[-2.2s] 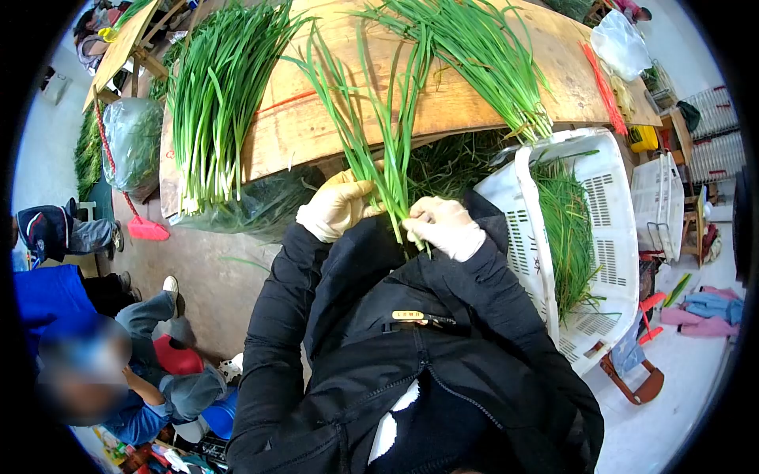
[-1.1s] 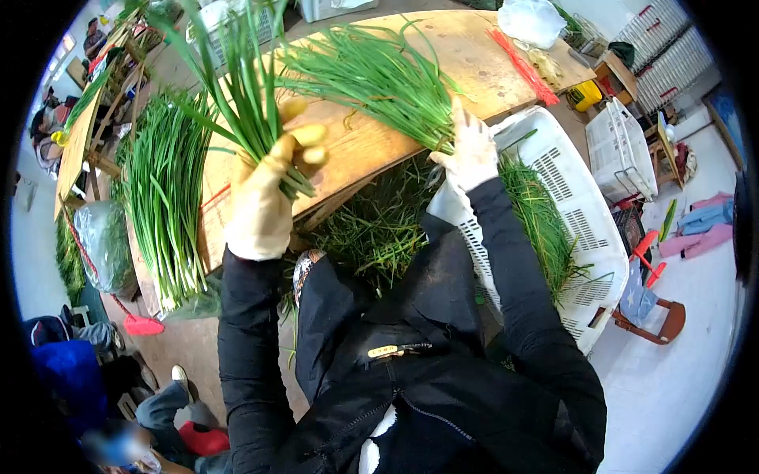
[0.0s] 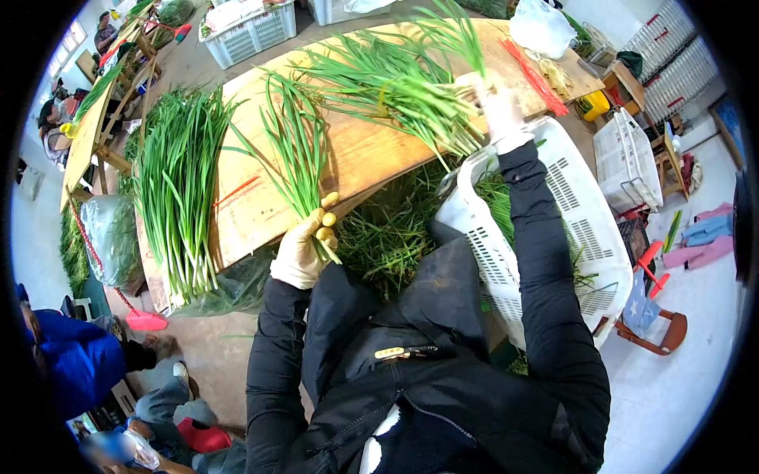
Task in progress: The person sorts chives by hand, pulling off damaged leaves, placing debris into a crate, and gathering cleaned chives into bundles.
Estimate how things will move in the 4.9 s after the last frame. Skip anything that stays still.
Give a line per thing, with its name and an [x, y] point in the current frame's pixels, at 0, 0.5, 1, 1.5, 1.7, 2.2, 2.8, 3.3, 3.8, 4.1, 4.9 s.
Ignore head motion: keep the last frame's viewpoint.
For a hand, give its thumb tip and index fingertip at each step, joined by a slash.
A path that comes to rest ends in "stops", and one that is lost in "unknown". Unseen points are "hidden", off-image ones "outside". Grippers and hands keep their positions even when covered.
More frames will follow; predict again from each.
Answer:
bunch of green chives: [299, 168] [303, 183] [313, 193] [306, 192] [319, 189] [288, 198] [270, 186] [274, 187] [312, 184] [295, 179] [307, 192]
left hand: [315, 212]/[332, 199] [326, 216]/[340, 207] [344, 225]/[349, 212] [333, 231]/[338, 218] [342, 231]/[345, 215] [326, 229]/[333, 210] [307, 218]/[313, 208] [297, 227]/[312, 210] [348, 221]/[352, 204] [331, 213]/[334, 196] [342, 230]/[344, 214]
right hand: [461, 86]/[460, 89] [396, 172]/[393, 183] [352, 274]/[372, 264] [361, 234]/[372, 231] [354, 257]/[368, 249] [366, 234]/[361, 245] [379, 286]/[376, 278] [333, 176]/[357, 179] [400, 211]/[420, 212] [401, 197]/[398, 211] [361, 280]/[378, 272]

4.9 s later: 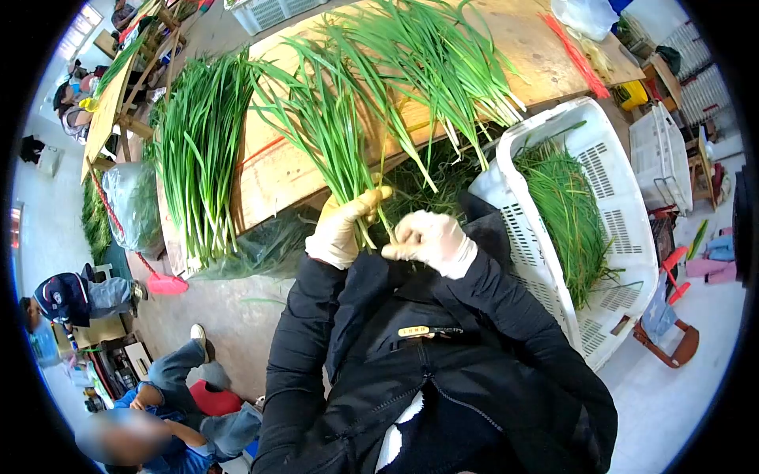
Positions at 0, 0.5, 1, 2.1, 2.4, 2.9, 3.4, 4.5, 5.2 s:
bunch of green chives: [337, 152] [338, 156] [314, 146] [309, 140] [307, 146] [331, 157] [340, 157] [344, 158] [355, 165]
left hand: [373, 194]/[375, 177] [382, 208]/[383, 193] [360, 182]/[361, 170] [338, 181]/[355, 170] [352, 188]/[356, 180] [371, 205]/[371, 190] [374, 211]/[373, 199] [380, 204]/[381, 185] [385, 218]/[397, 207]
right hand: [389, 249]/[408, 242] [407, 174]/[390, 179] [438, 247]/[434, 214] [413, 178]/[429, 173] [398, 201]/[400, 207] [403, 114]/[403, 108] outside [387, 248]/[411, 245] [394, 225]/[401, 231]

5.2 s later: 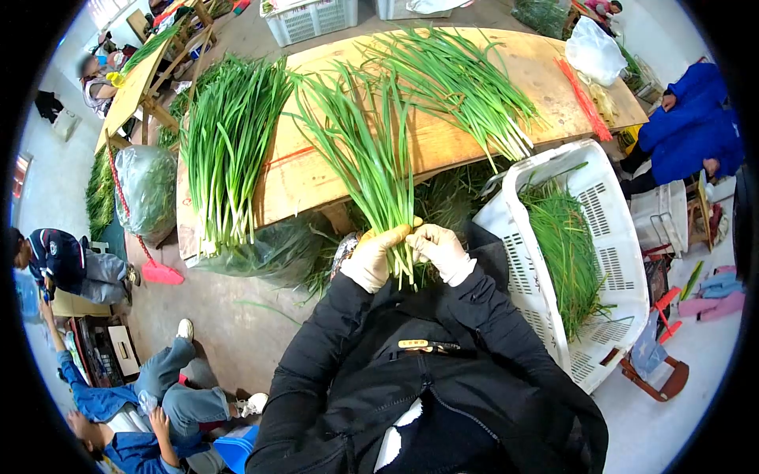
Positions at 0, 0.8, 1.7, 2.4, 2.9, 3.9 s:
bunch of green chives: [379, 178] [382, 165] [452, 41] [322, 52] [358, 57] [425, 130]
left hand: [401, 228]/[412, 221] [414, 214]/[429, 208] [410, 141]/[403, 119] [377, 84]/[378, 88] [400, 87]/[389, 76] [423, 222]/[411, 204]
right hand: [408, 237]/[413, 244] [450, 253]/[427, 254] [409, 34]/[399, 13] [475, 238]/[478, 173] [358, 150]/[361, 135] [414, 173]/[391, 161]

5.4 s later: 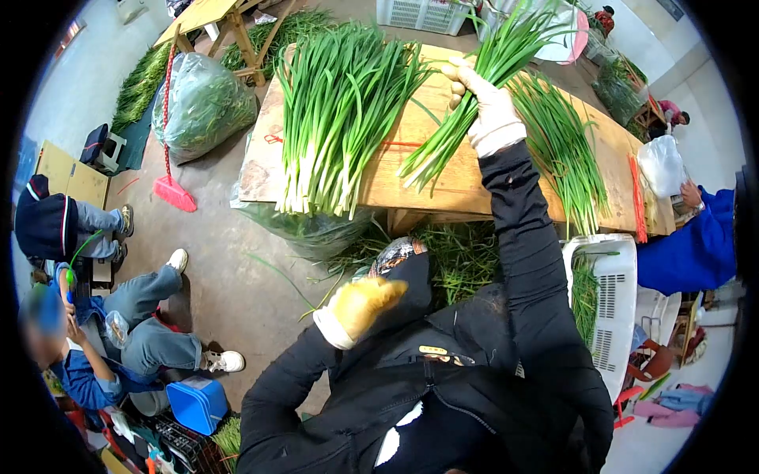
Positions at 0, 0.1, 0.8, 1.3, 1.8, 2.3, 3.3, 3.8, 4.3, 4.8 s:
bunch of green chives: [477, 95] [472, 95] [363, 91] [361, 102] [361, 102] [361, 102] hidden hidden hidden hidden
clump of withered yellow leaves: hidden hidden hidden hidden hidden hidden [497, 73] [623, 30] [541, 282] hidden
left hand: [384, 310]/[401, 286] [369, 331]/[386, 287] [353, 186]/[372, 125] [361, 183]/[372, 127] [384, 189]/[411, 165] [476, 235]/[488, 207] [507, 219]/[521, 175] [505, 225]/[526, 179] [503, 216]/[511, 203] [525, 241]/[526, 243]
right hand: [462, 68]/[453, 65] [450, 68]/[441, 62] [336, 99]/[329, 94] [464, 42]/[465, 31] [550, 199]/[552, 189] [563, 208]/[585, 189] [493, 67]/[492, 64] [633, 27]/[629, 24] [564, 267]/[562, 242] [529, 258]/[528, 259]

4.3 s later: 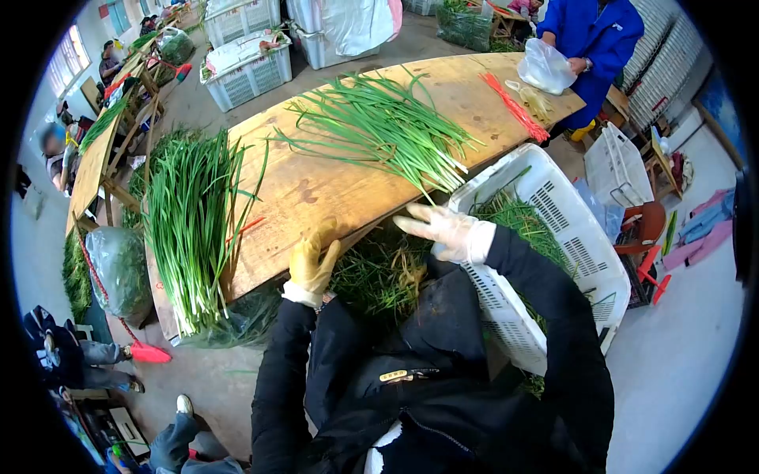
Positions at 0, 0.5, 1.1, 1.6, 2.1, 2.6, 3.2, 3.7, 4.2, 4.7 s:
small bunch of green chives: hidden [367, 201] [323, 221] [312, 209] [320, 210] [322, 224] [340, 233] [305, 221] [320, 220] [324, 227]
left hand: [331, 241]/[332, 226] [372, 246]/[382, 244] [329, 263]/[347, 245] [328, 243]/[348, 238] [328, 244]/[353, 243] [337, 259]/[355, 254] [367, 260]/[377, 255] [332, 229]/[342, 227] [348, 250]/[364, 247] [352, 250]/[365, 245]
right hand: [426, 243]/[401, 225] [383, 259]/[392, 257] [397, 125]/[397, 124] [452, 207]/[431, 184] [457, 152]/[459, 154] [436, 174]/[443, 176] [375, 269]/[378, 277] [393, 320]/[403, 317] [431, 185]/[434, 179] [388, 206]/[404, 194]

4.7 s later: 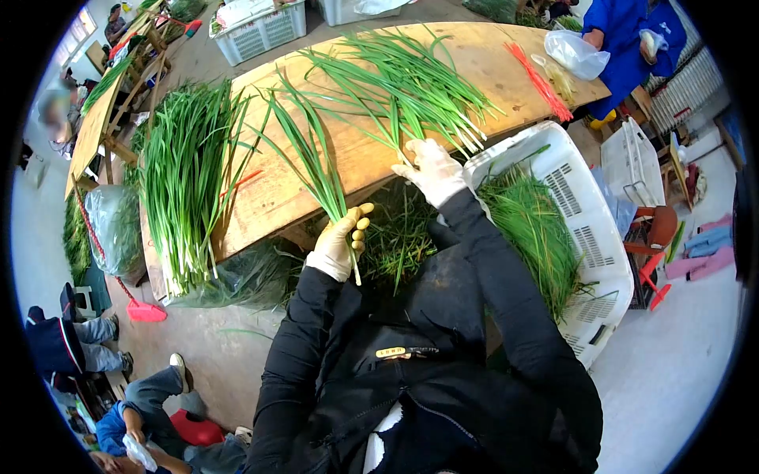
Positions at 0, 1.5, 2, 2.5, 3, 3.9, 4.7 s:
small bunch of green chives: [325, 184] [331, 196] [359, 189] [330, 182] [311, 193] [313, 188] [303, 199]
left hand: [354, 212]/[368, 207] [362, 220]/[377, 212] [375, 217]/[391, 215] [346, 201]/[370, 200] [335, 216]/[349, 208] [345, 217]/[355, 209] [324, 228]/[342, 217]
right hand: [397, 166]/[417, 155] [445, 163]/[464, 165] [380, 263]/[390, 257] [458, 131]/[472, 124] [420, 171]/[436, 162] [369, 238]/[389, 235] [455, 282]/[438, 277]

